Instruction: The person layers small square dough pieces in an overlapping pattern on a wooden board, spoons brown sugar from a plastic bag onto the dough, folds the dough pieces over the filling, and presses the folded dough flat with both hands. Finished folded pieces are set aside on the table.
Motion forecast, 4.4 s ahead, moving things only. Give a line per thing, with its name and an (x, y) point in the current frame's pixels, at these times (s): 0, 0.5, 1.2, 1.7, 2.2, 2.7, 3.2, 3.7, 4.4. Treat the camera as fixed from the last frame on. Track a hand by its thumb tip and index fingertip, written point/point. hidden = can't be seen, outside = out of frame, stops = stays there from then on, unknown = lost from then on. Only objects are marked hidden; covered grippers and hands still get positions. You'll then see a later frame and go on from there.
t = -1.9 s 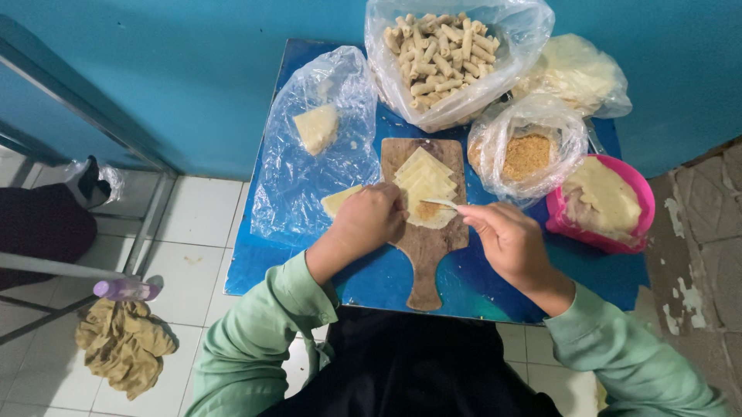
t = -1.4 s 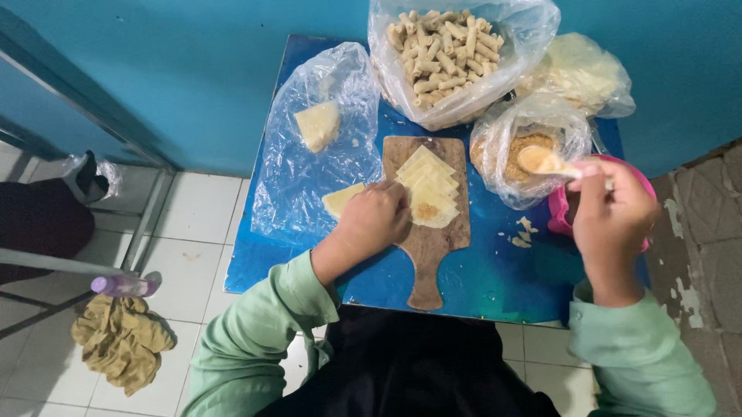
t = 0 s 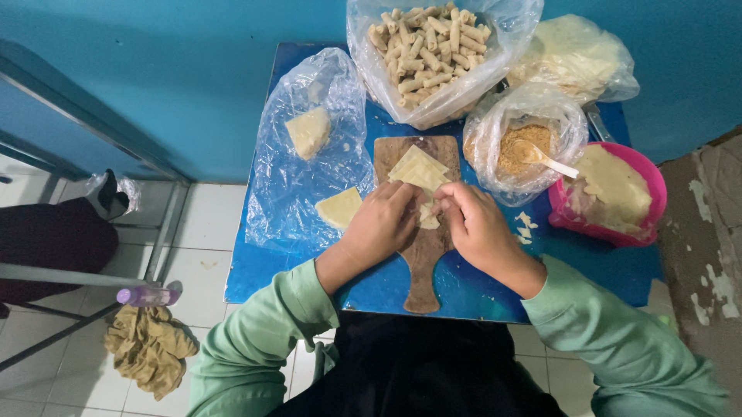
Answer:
pale yellow dough wrapper: (427, 213) (428, 216) (426, 207) (424, 208) (425, 209) (422, 205) (422, 199) (418, 180) hidden
left hand: (415, 215)/(415, 199) (416, 221)/(420, 212) (422, 211)/(413, 206) (411, 208)/(409, 205) (411, 199)/(411, 198) (411, 200)/(407, 197) (407, 200)/(406, 198) (406, 195)/(404, 179) (410, 196)/(402, 186)
right hand: (446, 202)/(440, 193) (442, 204)/(439, 192) (435, 212)/(439, 207) (431, 203)/(428, 200) (425, 200)/(432, 194) (428, 195)/(430, 195) (424, 194)/(425, 190) (433, 188)/(420, 176) (509, 115)/(516, 83)

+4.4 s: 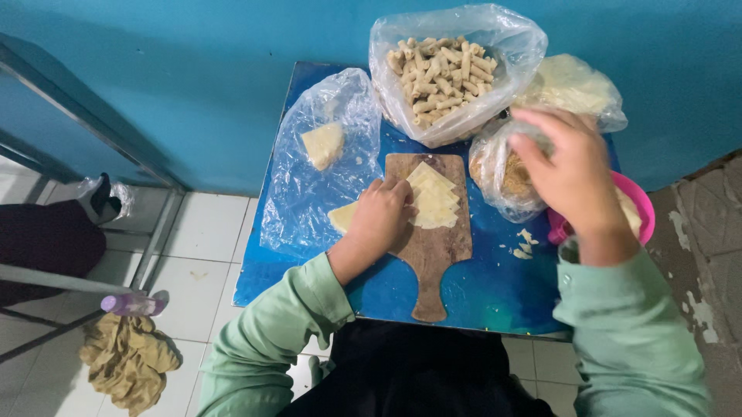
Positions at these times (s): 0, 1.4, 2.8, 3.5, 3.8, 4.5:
small white plastic spoon: hidden (479, 193) (534, 189) stops
left hand: (413, 211)/(405, 201) (402, 212)/(397, 206) (422, 214)/(426, 198) (419, 225)/(423, 216) (417, 220)/(423, 213) (422, 212)/(414, 205)
right hand: (512, 138)/(519, 110) (519, 180)/(504, 183) (449, 216)/(456, 214) (451, 210)/(447, 198) (441, 224)/(436, 215) (430, 212)/(439, 210)

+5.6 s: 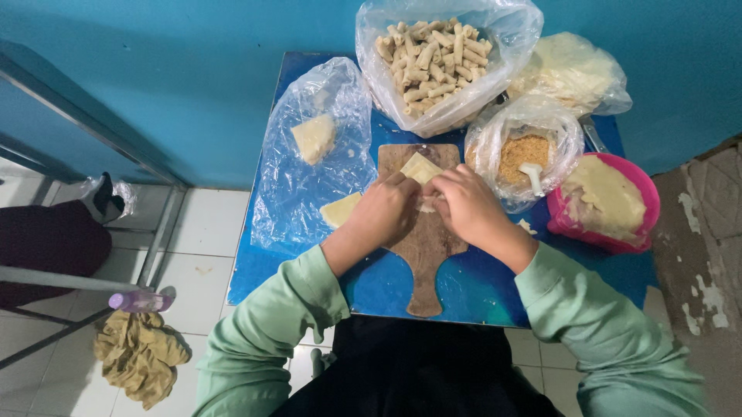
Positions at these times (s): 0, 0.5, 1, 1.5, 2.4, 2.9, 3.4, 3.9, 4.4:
small white plastic spoon: (533, 177) (533, 177) (533, 177) (533, 177) (521, 173) (514, 141) (536, 148) (542, 147) (535, 143)
overlapping stack of dough wrappers: (421, 169) (421, 169) (421, 169) (421, 169) (419, 180) (440, 180) (424, 208) (401, 206) (390, 205)
pale yellow dough wrapper: (425, 203) (424, 193) (417, 182) (428, 155) hidden hidden hidden hidden hidden
left hand: (414, 201)/(412, 197) (416, 194)/(412, 187) (405, 187)/(403, 175) (406, 186)/(395, 171) (396, 171)/(391, 155) (425, 161)/(418, 147) (398, 205)/(392, 189) (466, 230)/(456, 209) (461, 200)/(457, 196)
right hand: (429, 201)/(431, 193) (428, 191)/(430, 187) (432, 187)/(422, 181) (435, 154)/(435, 146) (519, 219)/(513, 178) (512, 145)/(517, 133) (553, 131)/(548, 132) (576, 127)/(566, 132) (575, 125)/(563, 129)

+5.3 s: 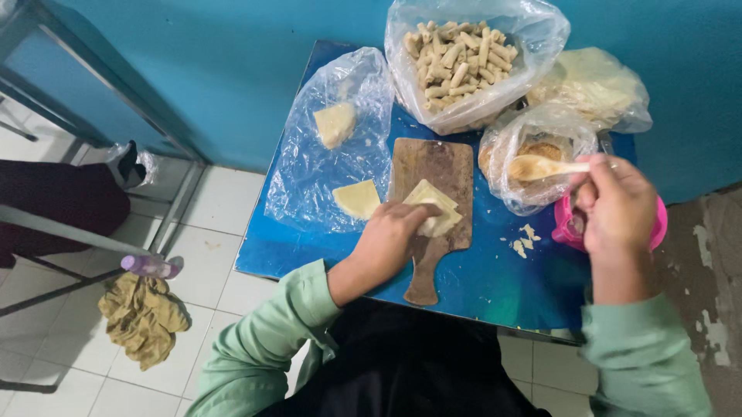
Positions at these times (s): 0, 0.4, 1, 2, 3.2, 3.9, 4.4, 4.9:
small white plastic spoon: (545, 168) (487, 195) (477, 202) (438, 220) (540, 181) stops
pale yellow dough wrapper: (434, 221) (436, 221) (432, 218) (431, 230) (433, 230) (433, 229) (436, 233) (435, 241)
left hand: (418, 240)/(436, 214) (420, 235)/(434, 208) (412, 221)/(405, 216) (404, 225)/(402, 209) (413, 226)/(408, 207) (417, 229)/(411, 204) (424, 236)/(427, 210) (421, 245)/(426, 234)
right hand: (595, 158)/(585, 163) (529, 181)/(517, 183) (517, 188)/(505, 188) (468, 216)/(463, 210) (453, 234)/(459, 224) (452, 236)/(459, 228) (452, 232)/(449, 219) (441, 249)/(441, 229)

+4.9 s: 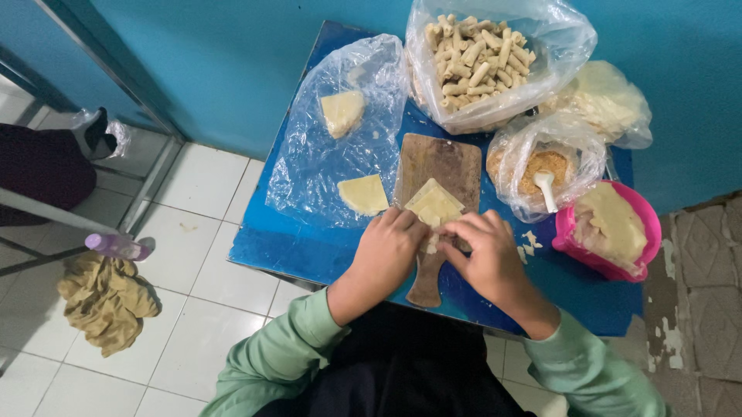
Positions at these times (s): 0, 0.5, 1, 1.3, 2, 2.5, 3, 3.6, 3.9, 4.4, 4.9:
small white plastic spoon: (546, 189) (546, 189) (546, 189) (546, 189) (546, 189) (546, 189) (546, 189) (546, 189) (546, 196) (551, 175) (554, 176)
pale yellow dough wrapper: (432, 240) (431, 232) (426, 228) (422, 229) (423, 223) (424, 218) (425, 206) hidden hidden hidden hidden
left hand: (417, 243)/(423, 233) (423, 237)/(418, 228) (413, 232)/(410, 229) (412, 234)/(414, 227) (412, 224)/(412, 217) (413, 216)/(412, 212) (417, 220)/(412, 198) (418, 220)/(408, 211) (418, 219)/(406, 212) (410, 216)/(410, 212) (416, 214)/(410, 206)
right hand: (439, 249)/(440, 229) (438, 237)/(442, 235) (438, 236)/(431, 230) (430, 231)/(429, 230) (429, 222)/(428, 221) (427, 218)/(427, 212) (435, 210)/(428, 196) (530, 110)/(540, 72) (519, 208)/(536, 179) (547, 189)/(550, 177) (575, 168)/(568, 168)

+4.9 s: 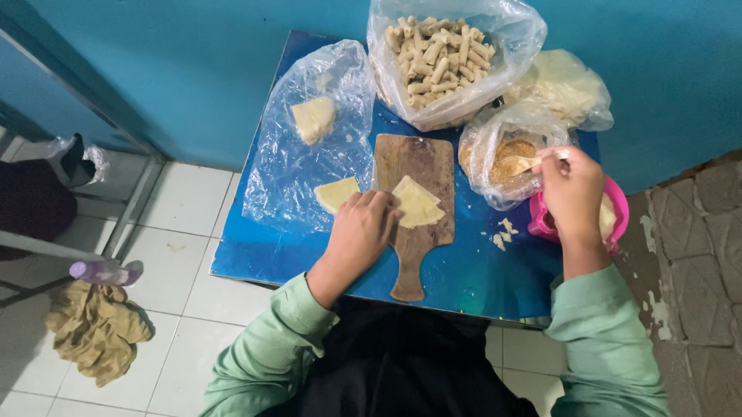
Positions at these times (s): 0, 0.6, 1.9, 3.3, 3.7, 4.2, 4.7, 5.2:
small white plastic spoon: (527, 163) (496, 177) (517, 177) stops
left hand: (397, 212)/(391, 205) (390, 209)/(383, 205) (402, 207)/(398, 197) (407, 221)/(409, 214) (414, 218)/(407, 211) (408, 209)/(406, 205) (404, 203)/(402, 204) (408, 211)/(403, 206)
right hand: (548, 155)/(541, 155) (533, 167)/(527, 169) (466, 206)/(474, 186) (428, 224)/(427, 210) (423, 222)/(427, 213) (427, 211)/(420, 206) (420, 210)/(423, 204) (421, 210)/(420, 207)

